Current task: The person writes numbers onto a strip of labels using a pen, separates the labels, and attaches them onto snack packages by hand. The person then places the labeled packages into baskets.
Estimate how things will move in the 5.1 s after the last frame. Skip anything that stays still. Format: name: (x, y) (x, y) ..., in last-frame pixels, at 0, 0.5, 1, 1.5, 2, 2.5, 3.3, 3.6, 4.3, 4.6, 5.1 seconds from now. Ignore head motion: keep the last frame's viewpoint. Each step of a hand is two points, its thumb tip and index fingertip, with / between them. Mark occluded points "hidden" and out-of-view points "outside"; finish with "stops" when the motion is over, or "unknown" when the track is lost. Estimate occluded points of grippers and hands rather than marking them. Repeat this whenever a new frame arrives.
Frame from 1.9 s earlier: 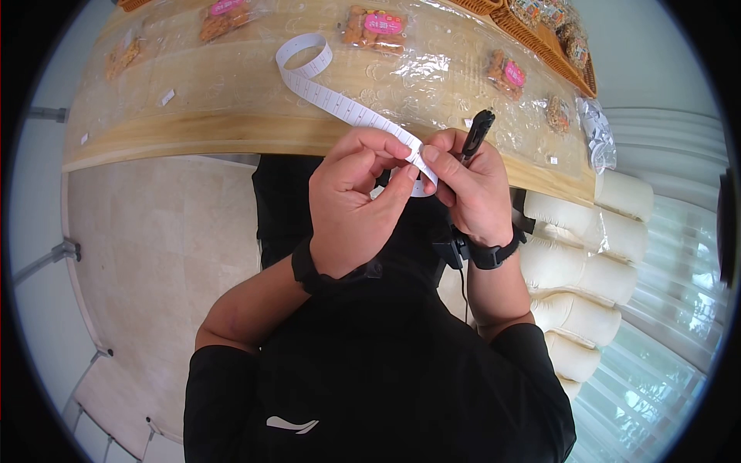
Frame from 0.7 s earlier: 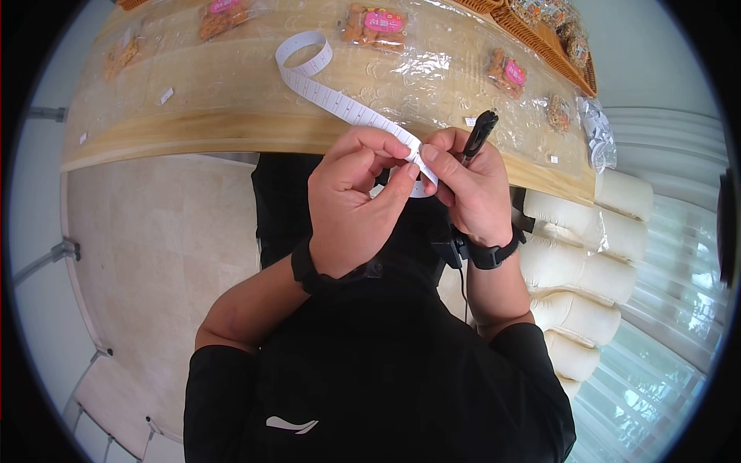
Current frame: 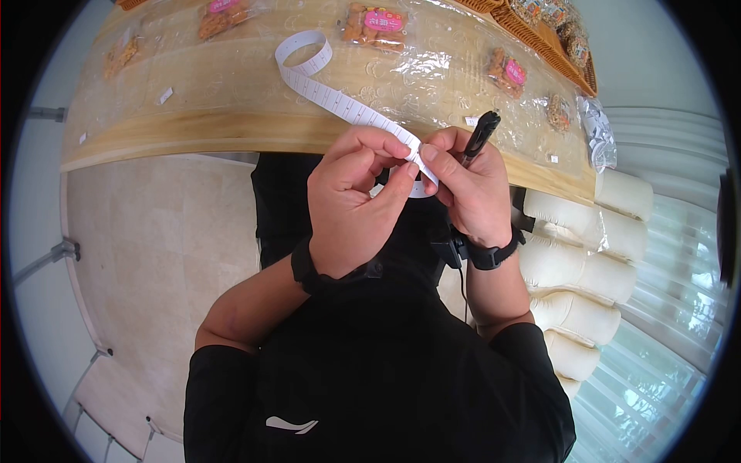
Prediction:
white label strip: (336, 103) (337, 102) (338, 101) (339, 101) (340, 99) (340, 98) (340, 99) (340, 99) (339, 96) (339, 93) (346, 85)

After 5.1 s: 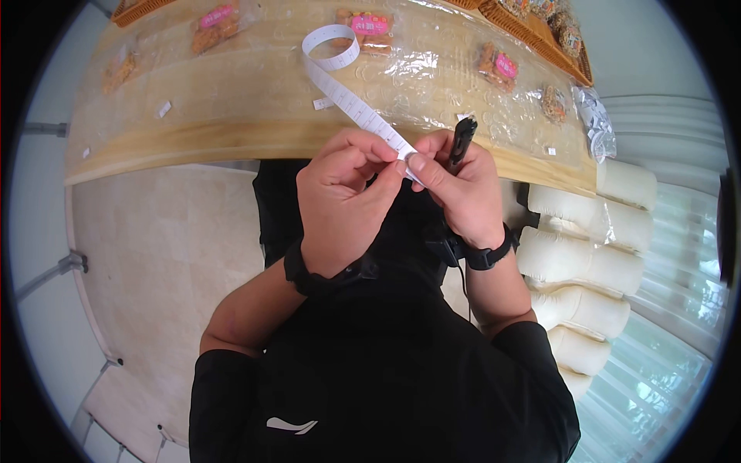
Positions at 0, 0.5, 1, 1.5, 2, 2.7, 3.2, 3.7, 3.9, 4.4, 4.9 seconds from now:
white label strip: (333, 90) (353, 85) (335, 72) (431, 24) (452, 43) (463, 21) (458, 18) (459, 20) (459, 17) (450, 16) (453, 14)
black pen: (461, 142) (460, 157) (489, 170) (493, 157) (491, 125) (490, 104) (494, 114) (485, 98) (451, 93) (445, 88) (456, 82)
left hand: (399, 166)/(397, 160) (385, 131)/(380, 124) (284, 32)/(282, 22) outside (455, 8)/outside (447, 113)/(441, 100) (444, 124)/(439, 106) (443, 128)/(439, 113) (447, 125)/(440, 112) (441, 123)/(432, 113) (444, 124)/(429, 115)
right hand: (413, 156)/(411, 154) (409, 171)/(412, 169) (448, 177)/(440, 182) (463, 157)/(454, 168) (472, 128)/(465, 146) (473, 114)/(468, 132) (477, 121)/(473, 141) (491, 109)/(485, 88) (469, 87)/(463, 62) (458, 89)/(450, 50) (458, 80)/(459, 61)

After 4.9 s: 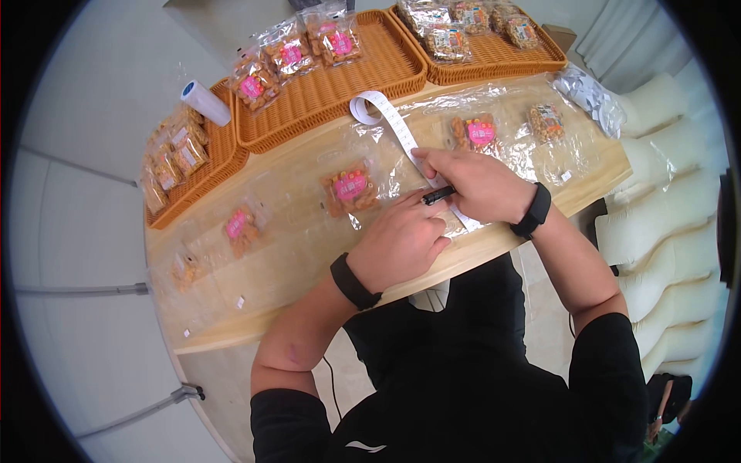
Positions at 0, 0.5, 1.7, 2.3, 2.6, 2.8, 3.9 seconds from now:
white label strip: (402, 131) (397, 135) (407, 146) (412, 155) (411, 156) (411, 155) (445, 144)
black pen: (440, 194) (434, 198) (517, 197) (523, 206) (522, 202) (525, 200) (517, 232)
right hand: (441, 190)/(432, 172) (438, 195)/(430, 179) (479, 210)/(477, 208) (485, 220)/(487, 214) (483, 218)/(483, 210) (487, 217)/(488, 211) (495, 221)/(506, 208)

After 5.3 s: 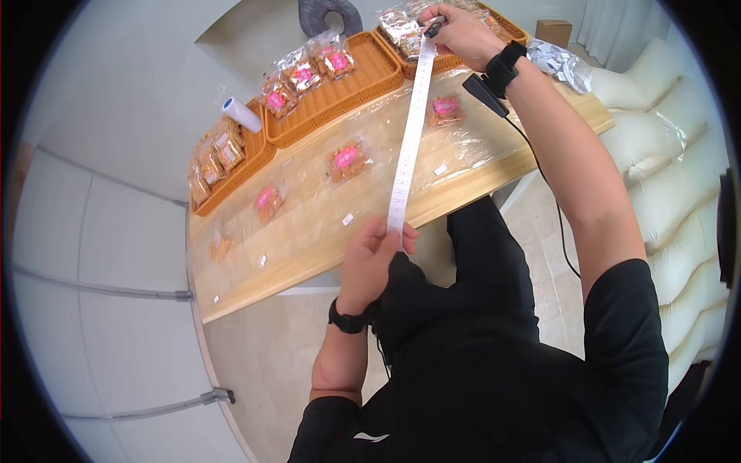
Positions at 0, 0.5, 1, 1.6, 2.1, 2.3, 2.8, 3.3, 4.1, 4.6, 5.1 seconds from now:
white label strip: (411, 139) (415, 158) (417, 161) (406, 150) (404, 133) (405, 126) (400, 119) (399, 121) (404, 127) (379, 114) (389, 123)
black pen: (435, 25) (396, 40) (372, 49) (451, 102) (478, 200) (471, 190) (458, 179) (480, 174) (483, 154) (515, 148) (490, 152)
left hand: (397, 231)/(407, 230) (430, 251)/(442, 251) (445, 244)/(459, 239) (430, 193)/(441, 181) (426, 156)/(434, 146) (424, 152)/(428, 142) (421, 185)/(424, 186) (426, 186)/(428, 190) (421, 189)/(423, 190) (431, 195)/(426, 192) (424, 196)/(427, 192)
right hand: (422, 36)/(416, 20) (395, 48)/(385, 34) (378, 31)/(372, 36) (424, 103)/(435, 101) (456, 190)/(469, 182) (458, 181)/(466, 175) (452, 170)/(460, 163) (456, 152)/(462, 153) (456, 170)/(455, 164) (492, 159)/(495, 163) (466, 167)/(466, 163)

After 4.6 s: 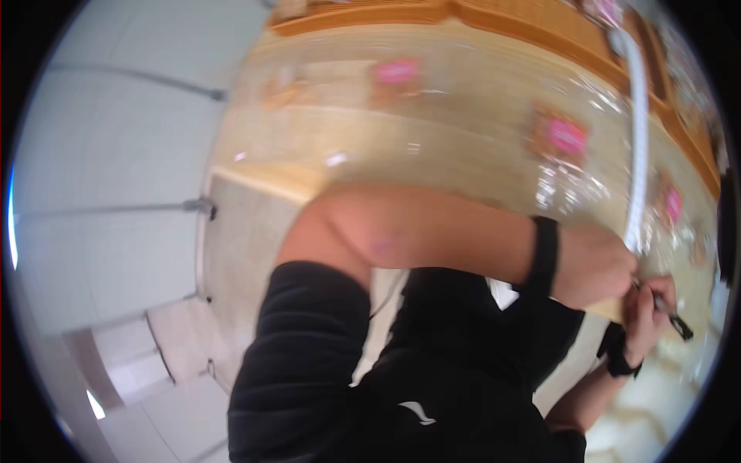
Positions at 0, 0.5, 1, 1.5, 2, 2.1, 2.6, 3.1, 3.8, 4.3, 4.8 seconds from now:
white label strip: (639, 139) (639, 162) (639, 181) stops
black pen: (663, 307) (658, 304) (653, 297) (652, 299) (657, 298) (657, 298) (657, 299) (656, 293) stops
left hand: (599, 290)/(597, 278) (593, 281)/(598, 278) (591, 256)/(598, 259) (587, 255)/(596, 258) (587, 258)/(595, 259) (587, 258)/(595, 259) (589, 258)/(593, 260) (585, 263)/(586, 263) (580, 271)/(582, 270) stops
right hand: (644, 283)/(642, 289) (633, 279)/(637, 277) (629, 273)/(630, 275) (627, 273)/(628, 275) (631, 272)/(632, 275) (632, 272)/(633, 275) (632, 272)/(635, 278) (632, 269)/(635, 267) stops

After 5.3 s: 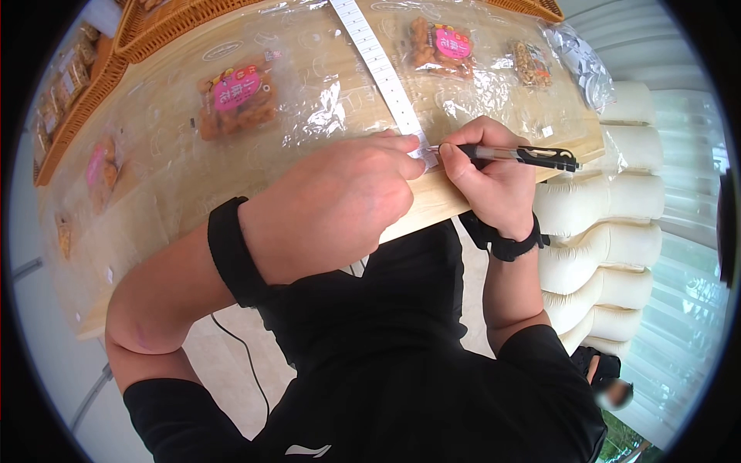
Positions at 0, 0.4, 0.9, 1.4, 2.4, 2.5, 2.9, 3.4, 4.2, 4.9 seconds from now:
white label strip: (379, 65) (379, 64) (383, 67) (382, 70) (384, 73) (384, 72) (383, 72) (384, 72) (386, 72) (393, 74)
black pen: (502, 153) (507, 151) (527, 168) (507, 153) stops
right hand: (442, 151)/(449, 152) (447, 149)/(454, 143) (472, 150)/(478, 145) (450, 153)/(457, 152) (447, 158)/(449, 157) (447, 158)/(448, 157) (447, 157)/(449, 157) (449, 154)/(451, 154) (454, 148)/(456, 143) (447, 152)/(451, 151)

